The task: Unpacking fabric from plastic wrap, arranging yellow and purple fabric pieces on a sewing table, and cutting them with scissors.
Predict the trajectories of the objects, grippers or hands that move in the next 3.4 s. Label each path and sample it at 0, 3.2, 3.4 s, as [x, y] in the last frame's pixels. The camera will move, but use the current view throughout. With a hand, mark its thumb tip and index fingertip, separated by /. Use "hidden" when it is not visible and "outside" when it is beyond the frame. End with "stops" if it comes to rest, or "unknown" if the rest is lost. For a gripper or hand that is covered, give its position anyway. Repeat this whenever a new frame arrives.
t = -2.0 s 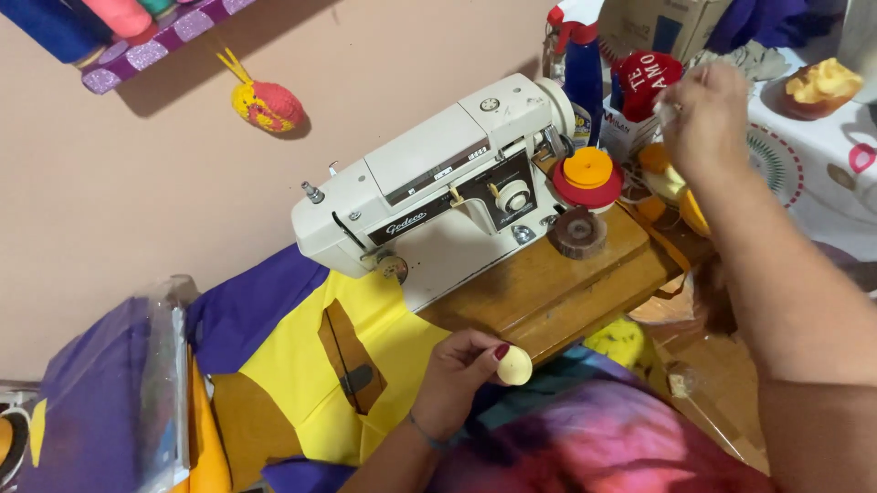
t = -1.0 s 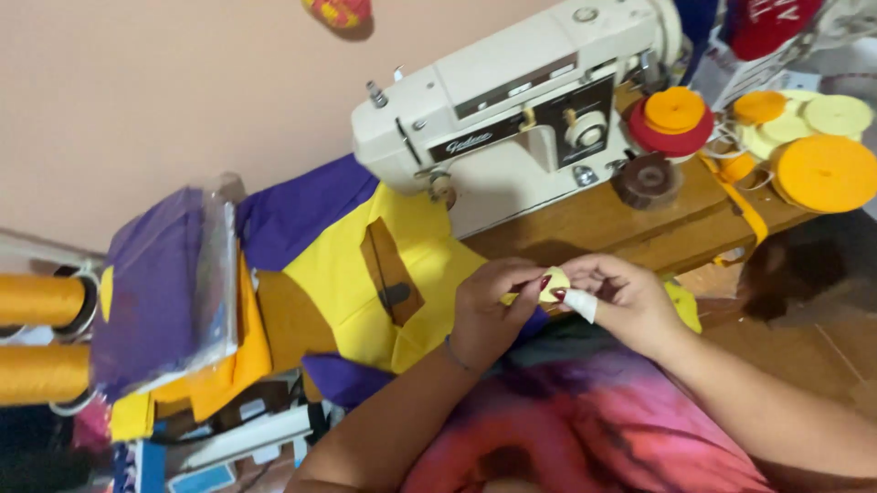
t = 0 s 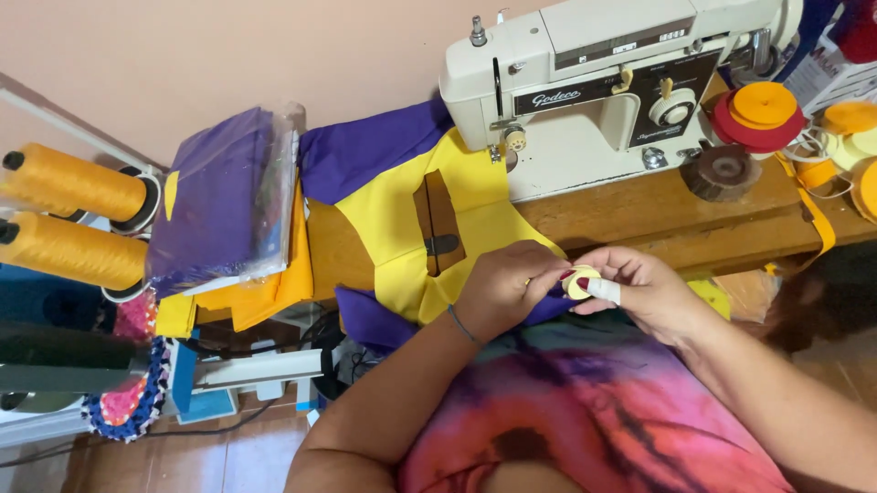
pale yellow ribbon: [582, 282] hidden [572, 360]
left hand: [564, 270]/[572, 267] [532, 366]/[542, 369] [578, 364]/[577, 377]
right hand: [584, 287]/[573, 271] [861, 302]/[863, 279] [848, 280]/[845, 267]

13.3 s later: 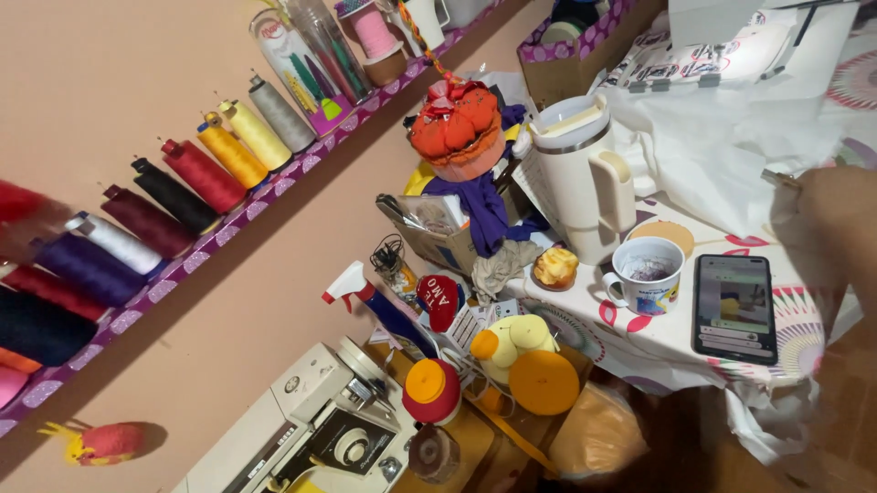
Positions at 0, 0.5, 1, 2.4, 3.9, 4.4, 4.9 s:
gold-handled scissors: [784, 179] hidden hidden outside outside outside outside

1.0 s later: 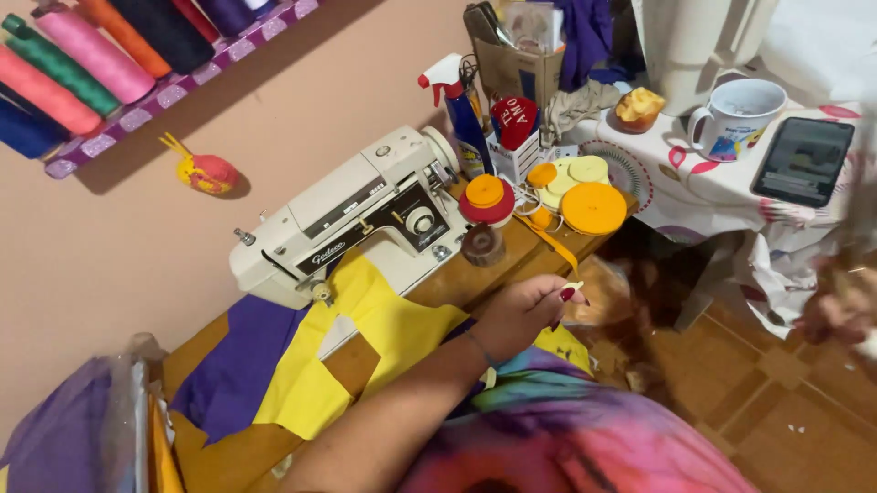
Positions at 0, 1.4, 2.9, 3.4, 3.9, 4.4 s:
pale yellow ribbon: [573, 288] [518, 309] outside outside outside outside
gold-handled scissors: hidden [584, 311] [247, 423] [205, 490] outside outside
left hand: [566, 293]/[580, 303] [507, 313]/[534, 327] outside outside outside outside

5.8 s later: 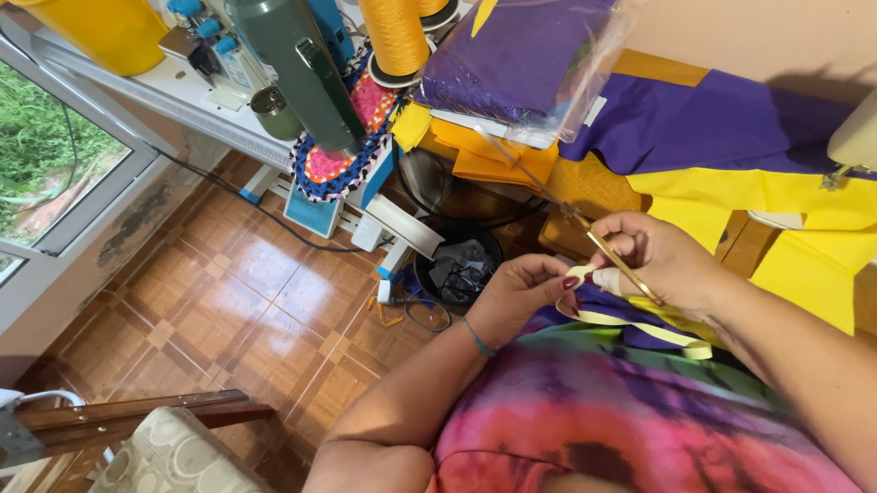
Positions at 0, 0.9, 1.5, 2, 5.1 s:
pale yellow ribbon: [589, 314] [520, 303] [512, 302] [503, 300] [731, 339]
gold-handled scissors: [577, 218] [559, 274] [550, 274] [537, 270] hidden
left hand: [570, 283]/[572, 287] [516, 279]/[524, 270] [506, 281]/[515, 271] [495, 278]/[502, 272] [717, 300]/[720, 295]
right hand: [594, 283]/[590, 241] [597, 331]/[589, 279] [587, 332]/[577, 283] [575, 321]/[565, 280] unknown

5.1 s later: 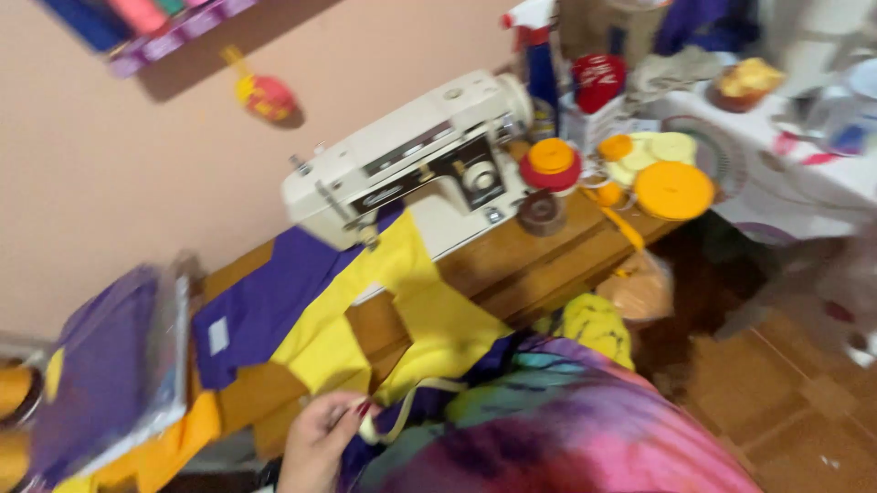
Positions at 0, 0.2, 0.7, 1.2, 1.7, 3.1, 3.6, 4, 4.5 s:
pale yellow ribbon: [397, 418] [394, 416] [396, 404] [396, 397] [387, 385] [216, 438] [388, 404] [322, 397] [442, 318]
yellow and purple fabric garment: [354, 301] [354, 301] [354, 301] [354, 301] [354, 301] [354, 301] [329, 320] [291, 338] [347, 337]
left hand: [361, 411]/[365, 401] [387, 385]/[384, 371] [385, 366]/[377, 356] [384, 357]/[384, 360] [366, 367]/[372, 379] outside [295, 354]/[300, 343] [257, 352]/[265, 347] [311, 267]/[322, 275]

